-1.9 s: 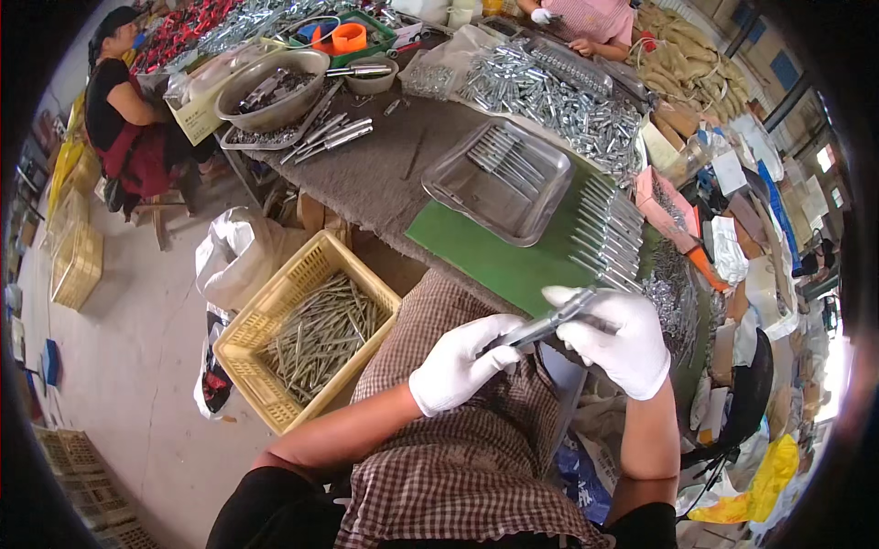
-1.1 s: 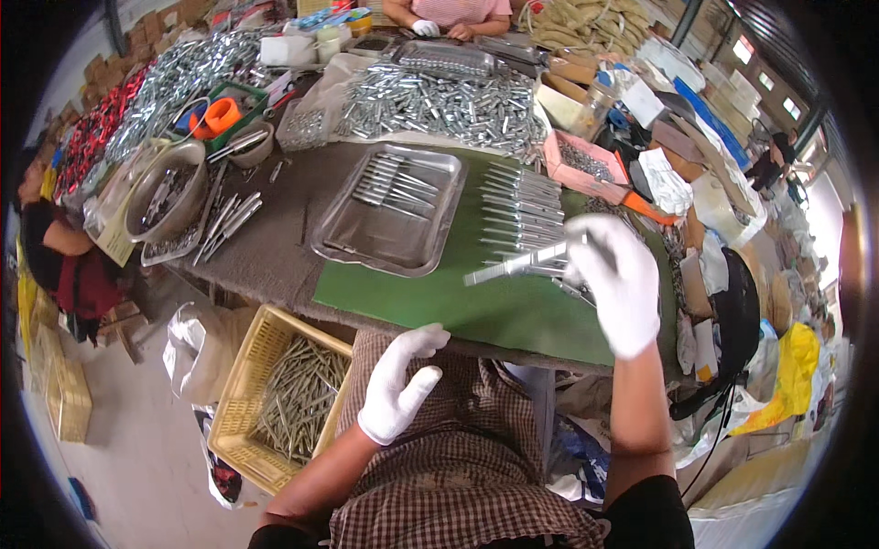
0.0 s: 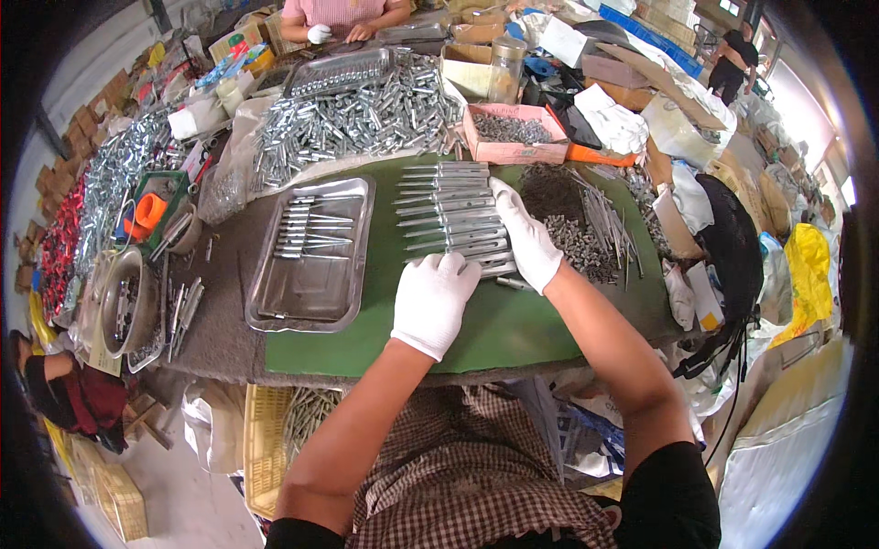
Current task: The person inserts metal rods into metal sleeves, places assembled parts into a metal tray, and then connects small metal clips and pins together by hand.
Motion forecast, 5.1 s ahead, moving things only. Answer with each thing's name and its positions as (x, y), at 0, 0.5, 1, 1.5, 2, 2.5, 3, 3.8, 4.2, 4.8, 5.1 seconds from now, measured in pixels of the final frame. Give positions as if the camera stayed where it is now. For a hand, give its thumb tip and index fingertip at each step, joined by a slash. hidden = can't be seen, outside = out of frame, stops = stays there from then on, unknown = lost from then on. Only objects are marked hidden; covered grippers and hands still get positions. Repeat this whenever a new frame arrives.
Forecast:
bunch of metal sleeves: hidden hidden hidden hidden hidden hidden (687, 491) (500, 424) (447, 432) stops
left hand: (462, 286)/(470, 270) (483, 219)/(478, 186) (464, 194)/(467, 168) (478, 403)/(502, 378) (492, 445)/(507, 428) (500, 450)/(515, 435) (541, 463)/(560, 450) (472, 380)/(489, 366) (399, 349)/(419, 375) (433, 438)/(459, 418) (430, 413)/(449, 414)
right hand: (501, 197)/(490, 184) (613, 377)/(612, 355) (656, 525)/(650, 526) (652, 420)/(651, 431) (697, 370)/(692, 370) (657, 513)/(649, 506) (673, 500)/(677, 493) (522, 477)/(505, 452) (453, 458)/(462, 430) (457, 426)/(448, 403) (472, 425)/(469, 408)

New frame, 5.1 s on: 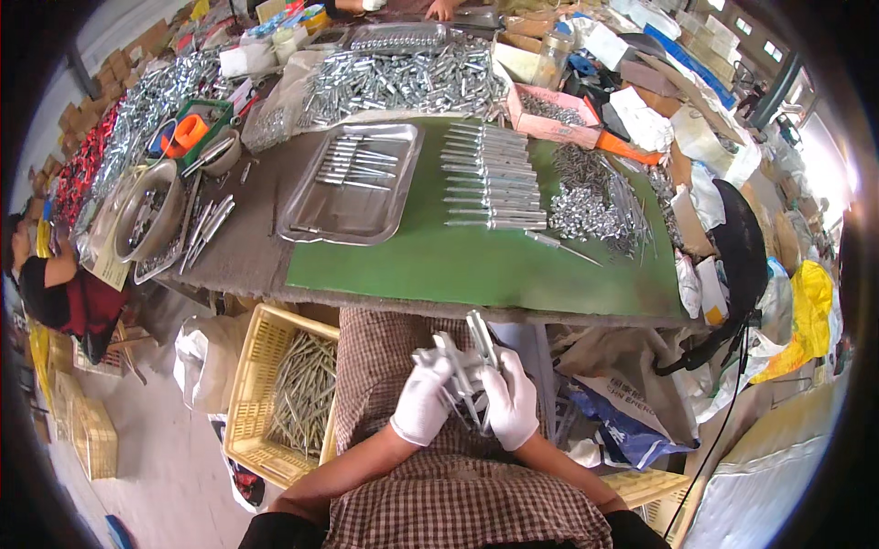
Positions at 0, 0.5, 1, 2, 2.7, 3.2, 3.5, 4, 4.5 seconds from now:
bunch of metal sleeves: (463, 371) (423, 370) (481, 400) (475, 399) (475, 406) (474, 408) (475, 406) (442, 362) (449, 363)
thin metal rod with cap: (555, 244) (555, 244) (557, 242) (544, 254) (541, 257) (543, 257) (542, 252) (570, 260) (552, 292)
left hand: (445, 352)/(463, 358) (412, 347)/(436, 345) (484, 427)/(496, 413) (480, 432)/(495, 411) (479, 439)/(495, 418) (480, 440)/(494, 426) (481, 441)/(494, 422) (467, 392)/(469, 373) (472, 385)/(463, 356)
right hand: (486, 369)/(483, 354) (489, 363)/(495, 336) (580, 256)/(581, 238) (555, 262)/(553, 234) (553, 266)/(550, 239) (552, 268)/(554, 235) (549, 265)/(553, 238) (573, 255)/(562, 227) (547, 303)/(542, 265)

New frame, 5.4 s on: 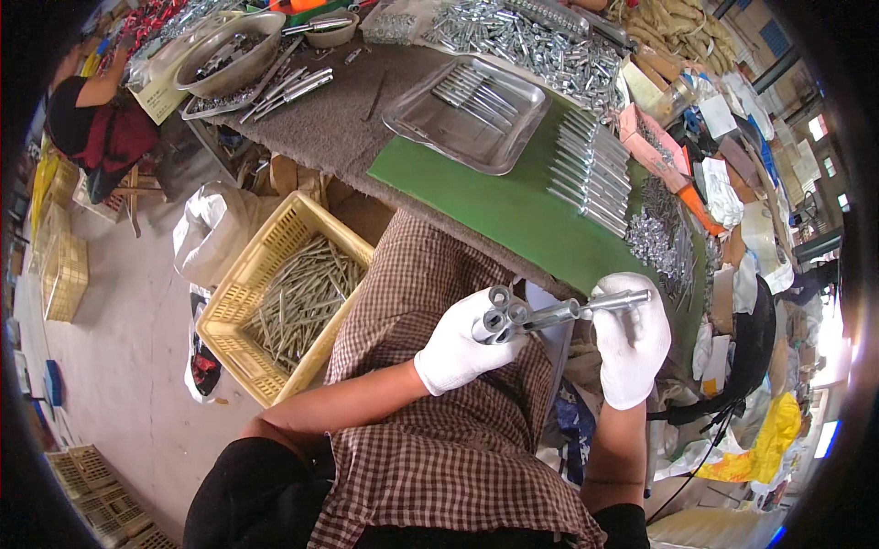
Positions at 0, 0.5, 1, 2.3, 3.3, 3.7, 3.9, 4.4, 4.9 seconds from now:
bunch of metal sleeves: (510, 318) (511, 318) (511, 321) (504, 315) (497, 286) (503, 282) (503, 281) (500, 283) (505, 292)
thin metal rod with cap: (604, 303) (594, 303) (594, 309) (587, 289) (576, 250) (578, 242) (571, 239) (570, 244) (643, 232)
left hand: (522, 344)/(525, 318) (521, 342)/(523, 317) (519, 344)/(522, 318) (522, 344)/(520, 314) (524, 314)/(522, 295) (522, 319)/(526, 297) (517, 317)/(526, 302) (520, 317)/(518, 298) (516, 323)/(517, 317)
right hand: (594, 312)/(607, 287) (583, 314)/(590, 293) (573, 325)/(580, 298) (583, 317)/(574, 280) (596, 275)/(592, 241) (596, 241)/(563, 231) (581, 237)/(553, 230) (579, 239)/(565, 236) (684, 208)/(676, 205)

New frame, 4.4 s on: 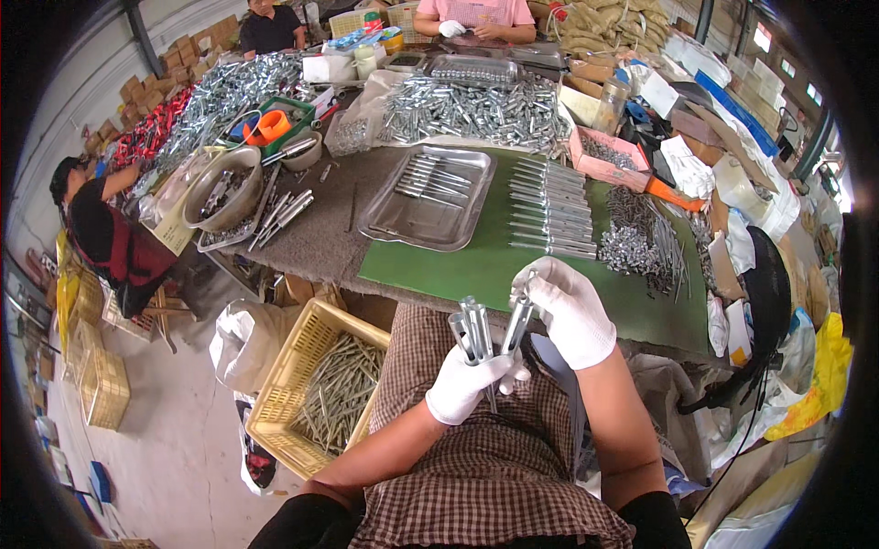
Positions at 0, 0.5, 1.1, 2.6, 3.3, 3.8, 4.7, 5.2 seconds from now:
bunch of metal sleeves: (485, 338) (497, 343) (548, 277) (540, 260) stops
thin metal rod with cap: (527, 288) (602, 248) (641, 261) (655, 242) (666, 260) (673, 268) hidden hidden
left hand: (508, 361)/(507, 346) (511, 367)/(513, 362) (528, 287)/(538, 264) (655, 249)/(658, 230) (651, 255)/(649, 249) (662, 266)/(661, 258) (591, 251)/(589, 254) (320, 380)/(326, 383)
right hand: (531, 282)/(522, 283) (634, 209)/(625, 210) (662, 230)/(658, 229) (683, 257)/(685, 254) (698, 290)/(698, 276) (692, 291)/(693, 283) (693, 264)/(697, 254) (678, 288)/(677, 285)

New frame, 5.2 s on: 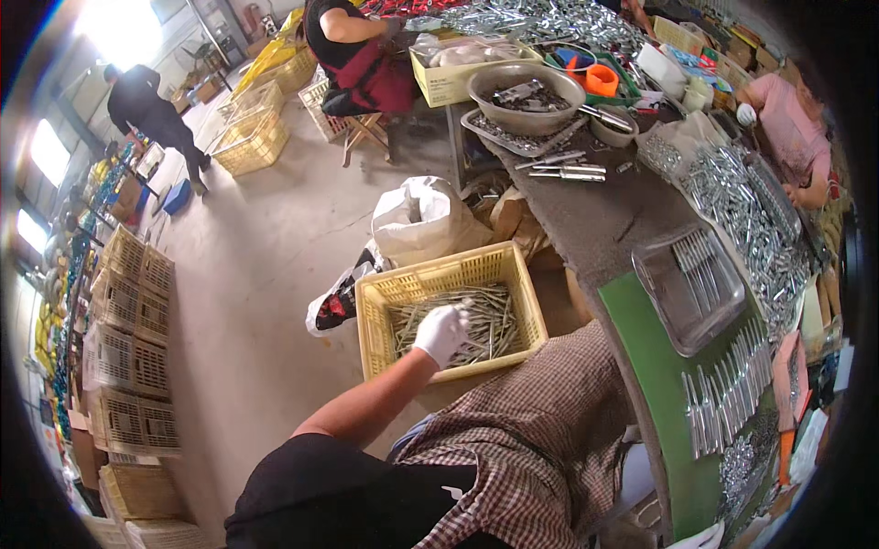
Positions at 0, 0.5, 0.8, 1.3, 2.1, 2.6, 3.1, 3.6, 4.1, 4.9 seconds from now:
bunch of metal sleeves: (706, 419) (706, 419) (706, 419) (703, 434) (718, 457) (727, 445) (659, 387) (671, 390) (672, 385) (667, 372)
thin metal rod: hidden hidden hidden (646, 281) (646, 281) (646, 281) (646, 281) (646, 281) (652, 273) (753, 309)
left hand: (464, 312)/(465, 318) (463, 267)/(471, 269) (530, 310)/(532, 319) (677, 438)/(717, 418) (694, 463)/(731, 437) (705, 463)/(724, 436) (651, 396)/(668, 368) (663, 394)/(678, 370) (659, 403)/(677, 369) (669, 369)/(673, 364)
right hand: (721, 525)/(722, 522) (712, 538)/(716, 535) (706, 512)/(713, 507) (698, 478)/(710, 471) (695, 483)/(739, 476) (741, 442)/(764, 424) (692, 310)/(696, 293) (656, 290)/(658, 275) (661, 290)/(659, 271) (764, 310)/(766, 284)

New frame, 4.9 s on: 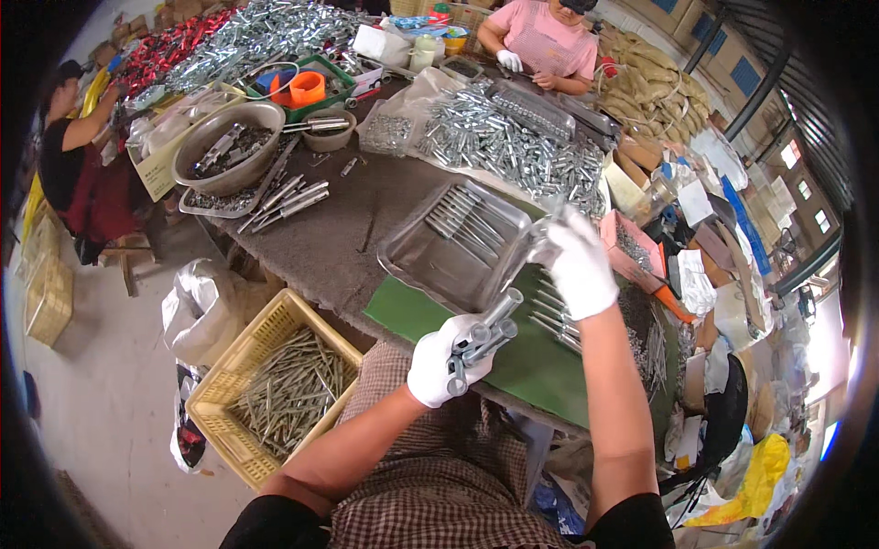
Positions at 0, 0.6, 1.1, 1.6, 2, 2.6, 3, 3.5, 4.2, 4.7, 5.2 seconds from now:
bunch of metal sleeves: (481, 342) (474, 351) (467, 351) (474, 358) (471, 353) (474, 339) (477, 344) (484, 349) (490, 341) stops
thin metal rod: (538, 240) (537, 280) (521, 286) hidden hidden hidden hidden hidden hidden hidden hidden
thin metal rod: (456, 240) (456, 240) (456, 240) (456, 240) (438, 232) (583, 281) (532, 307) hidden hidden hidden hidden
thin metal rod: (461, 233) (461, 233) (461, 233) (461, 233) (461, 233) (461, 233) (461, 233) (461, 233) (445, 223) (565, 282) (517, 311)
left hand: (479, 340)/(483, 329) (481, 359)/(476, 345) (473, 349)/(478, 336) (469, 342)/(469, 350) (474, 346)/(476, 343) (483, 354)/(475, 328) (486, 355)/(480, 328) (478, 347)/(485, 335) (491, 360)/(489, 323) (492, 350)/(489, 327) (492, 360)/(487, 314)
right hand: (556, 228)/(547, 201) (530, 301)/(540, 237) (520, 309)/(522, 256) (464, 231)/(465, 229) (445, 240)/(449, 231) (595, 270)/(601, 222) (527, 318)/(526, 287) (507, 317)/(494, 272) (449, 229)/(454, 220) (571, 279)/(576, 225) (513, 322)/(507, 287)

